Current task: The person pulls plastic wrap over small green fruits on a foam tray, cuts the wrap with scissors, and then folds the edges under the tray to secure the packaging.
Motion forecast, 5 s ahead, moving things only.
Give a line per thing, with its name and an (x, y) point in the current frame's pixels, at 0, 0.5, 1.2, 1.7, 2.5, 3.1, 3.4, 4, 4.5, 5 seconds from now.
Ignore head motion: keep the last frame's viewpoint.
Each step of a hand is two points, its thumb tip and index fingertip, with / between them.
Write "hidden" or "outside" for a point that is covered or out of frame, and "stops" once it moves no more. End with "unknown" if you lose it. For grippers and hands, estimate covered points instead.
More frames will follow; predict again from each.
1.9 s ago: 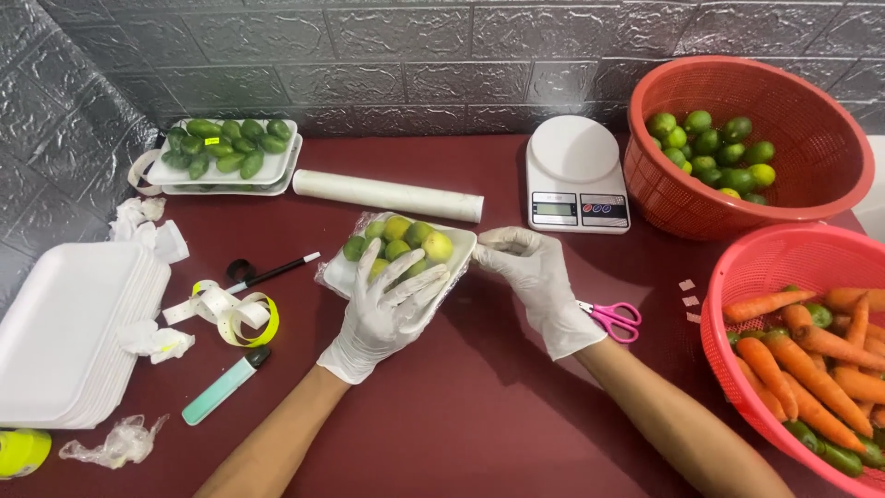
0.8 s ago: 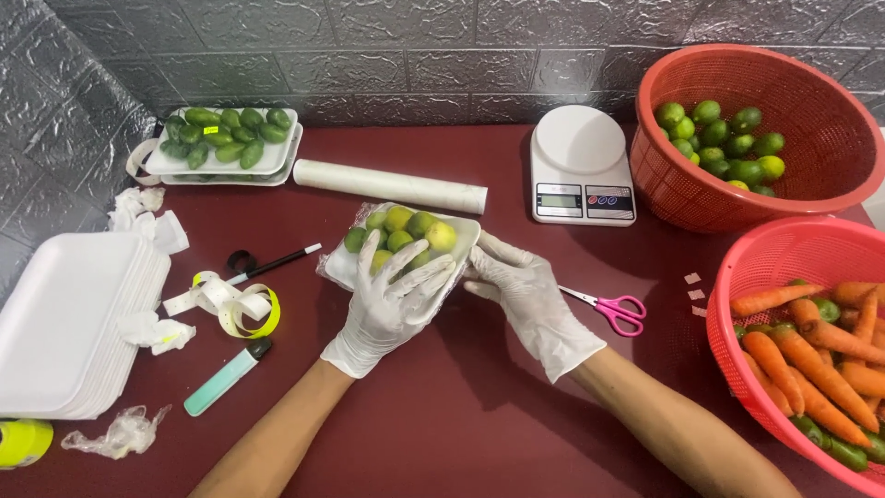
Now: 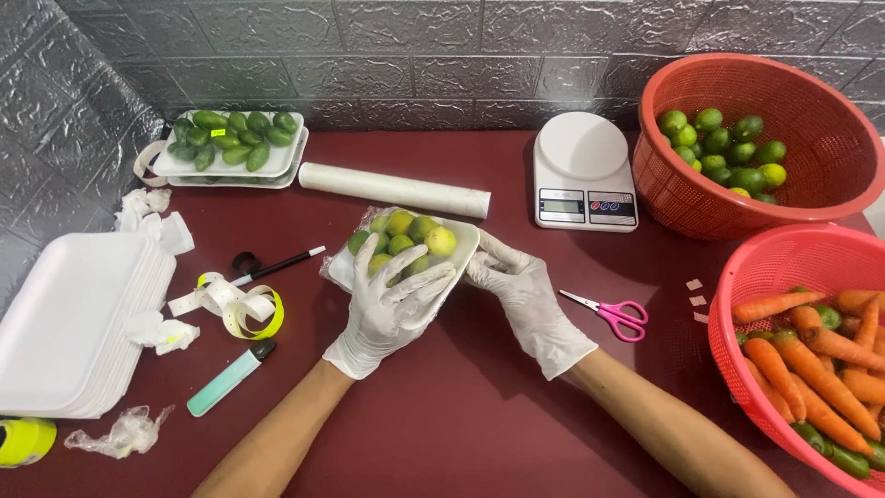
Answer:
left hand: (436, 281)/(453, 277) (440, 282)/(453, 279) (439, 282)/(452, 276) (437, 275)/(451, 269) (445, 282)/(455, 268) (444, 282)/(451, 278) (438, 278)/(450, 280) (439, 277)/(439, 285) stops
right hand: (455, 262)/(466, 228) (451, 258)/(463, 252) (441, 321)/(461, 246) (473, 274)/(471, 244) (453, 276)/(465, 243) (450, 280)/(468, 253) (442, 285)/(499, 213) (445, 298)/(456, 270) (446, 287)/(456, 273) (473, 268)/(480, 260)

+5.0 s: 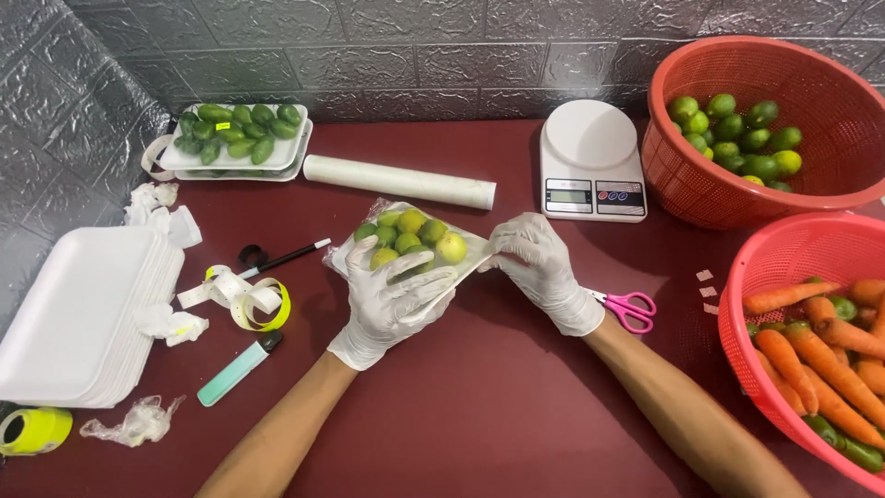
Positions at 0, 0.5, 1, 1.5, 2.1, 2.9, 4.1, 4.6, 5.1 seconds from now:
left hand: (448, 262)/(447, 277) (467, 288)/(463, 271) (436, 269)/(454, 260) (441, 270)/(453, 254) (444, 273)/(459, 265) (430, 278)/(440, 257) (445, 284)/(451, 281) (427, 275)/(436, 272) (431, 274)/(435, 273)
right hand: (478, 260)/(486, 251) (479, 248)/(488, 238) (433, 293)/(433, 303) (433, 293)/(436, 302) (433, 298)/(457, 293) (445, 281)/(475, 259) (465, 277)/(473, 263) (486, 249)/(491, 227) (474, 263)/(480, 234)

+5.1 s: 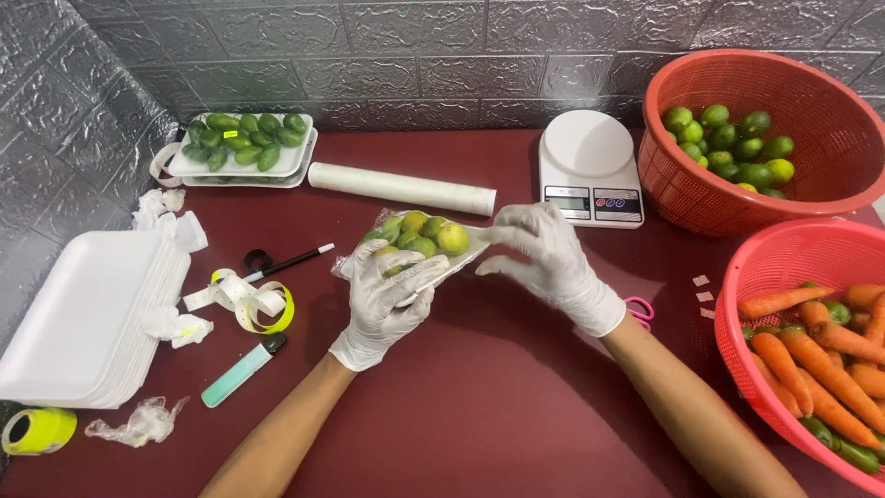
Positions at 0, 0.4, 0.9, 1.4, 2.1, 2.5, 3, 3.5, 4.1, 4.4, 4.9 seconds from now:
plastic-wrapped foam tray of green and yellow limes: (413, 249) (423, 243) (418, 252) (421, 250) (409, 272) (409, 272) (403, 270) stops
left hand: (436, 276)/(440, 275) (462, 282)/(451, 251) (453, 266)/(449, 252) (445, 259)/(442, 250) (443, 280)/(463, 261) (448, 276)/(460, 257) (443, 270)/(452, 257) (437, 269)/(446, 257) (437, 271)/(449, 260) (446, 269)/(446, 256) (437, 270)/(451, 262)
right hand: (478, 266)/(483, 238) (478, 253)/(486, 245) (491, 249)/(498, 237) (476, 240)/(475, 262) (470, 256)/(475, 264) (476, 252)/(472, 260) (478, 253)/(476, 256) (467, 257)/(468, 260) (474, 261)/(482, 244) (467, 267)/(477, 252) (464, 276)/(469, 261)

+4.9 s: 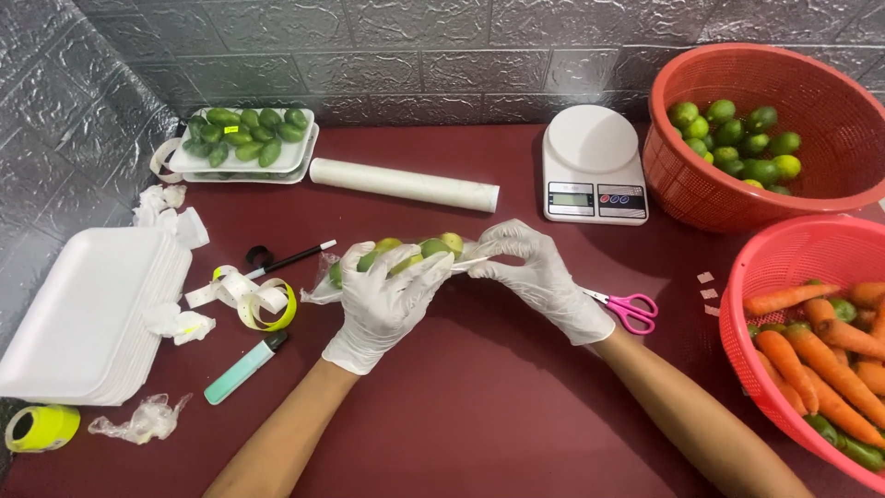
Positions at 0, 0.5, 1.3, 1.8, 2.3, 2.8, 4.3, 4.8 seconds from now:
plastic-wrapped foam tray of green and yellow limes: (402, 268) (402, 268) (405, 269) (406, 266) (413, 258) (416, 260) (423, 262) (426, 260)
left hand: (438, 267)/(453, 259) (447, 273)/(456, 269) (455, 283)/(452, 276) (445, 277)/(453, 260) (433, 259)/(437, 251) (434, 264)/(441, 261) (441, 285)/(442, 279) (446, 277)/(448, 262)

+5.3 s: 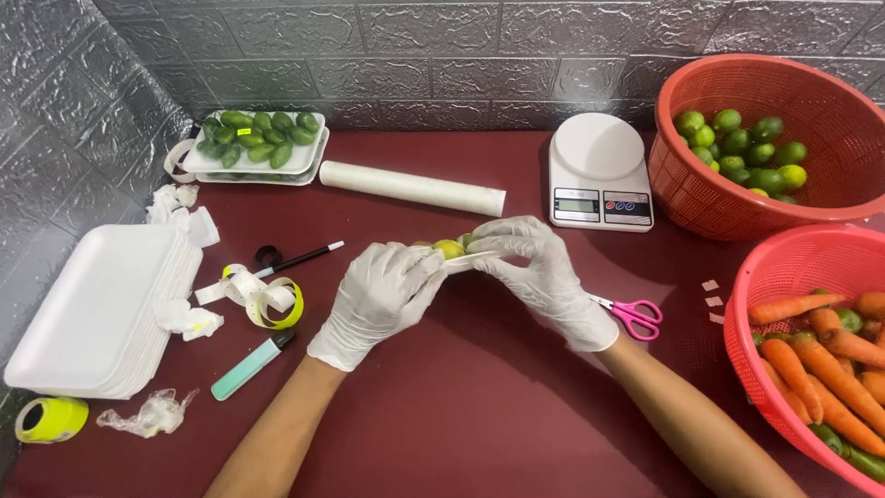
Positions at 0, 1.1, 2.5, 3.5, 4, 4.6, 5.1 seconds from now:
left hand: (439, 268)/(441, 258) (437, 271)/(427, 278) (441, 270)/(428, 236) (417, 258)/(408, 266) (417, 266)/(399, 280) (419, 274)/(403, 284) (427, 266)/(419, 237)
right hand: (471, 262)/(474, 253) (467, 254)/(475, 252) (462, 252)/(467, 241) (451, 249)/(455, 237) (450, 249)/(462, 242) (443, 254)/(460, 253) (448, 259)/(463, 253)

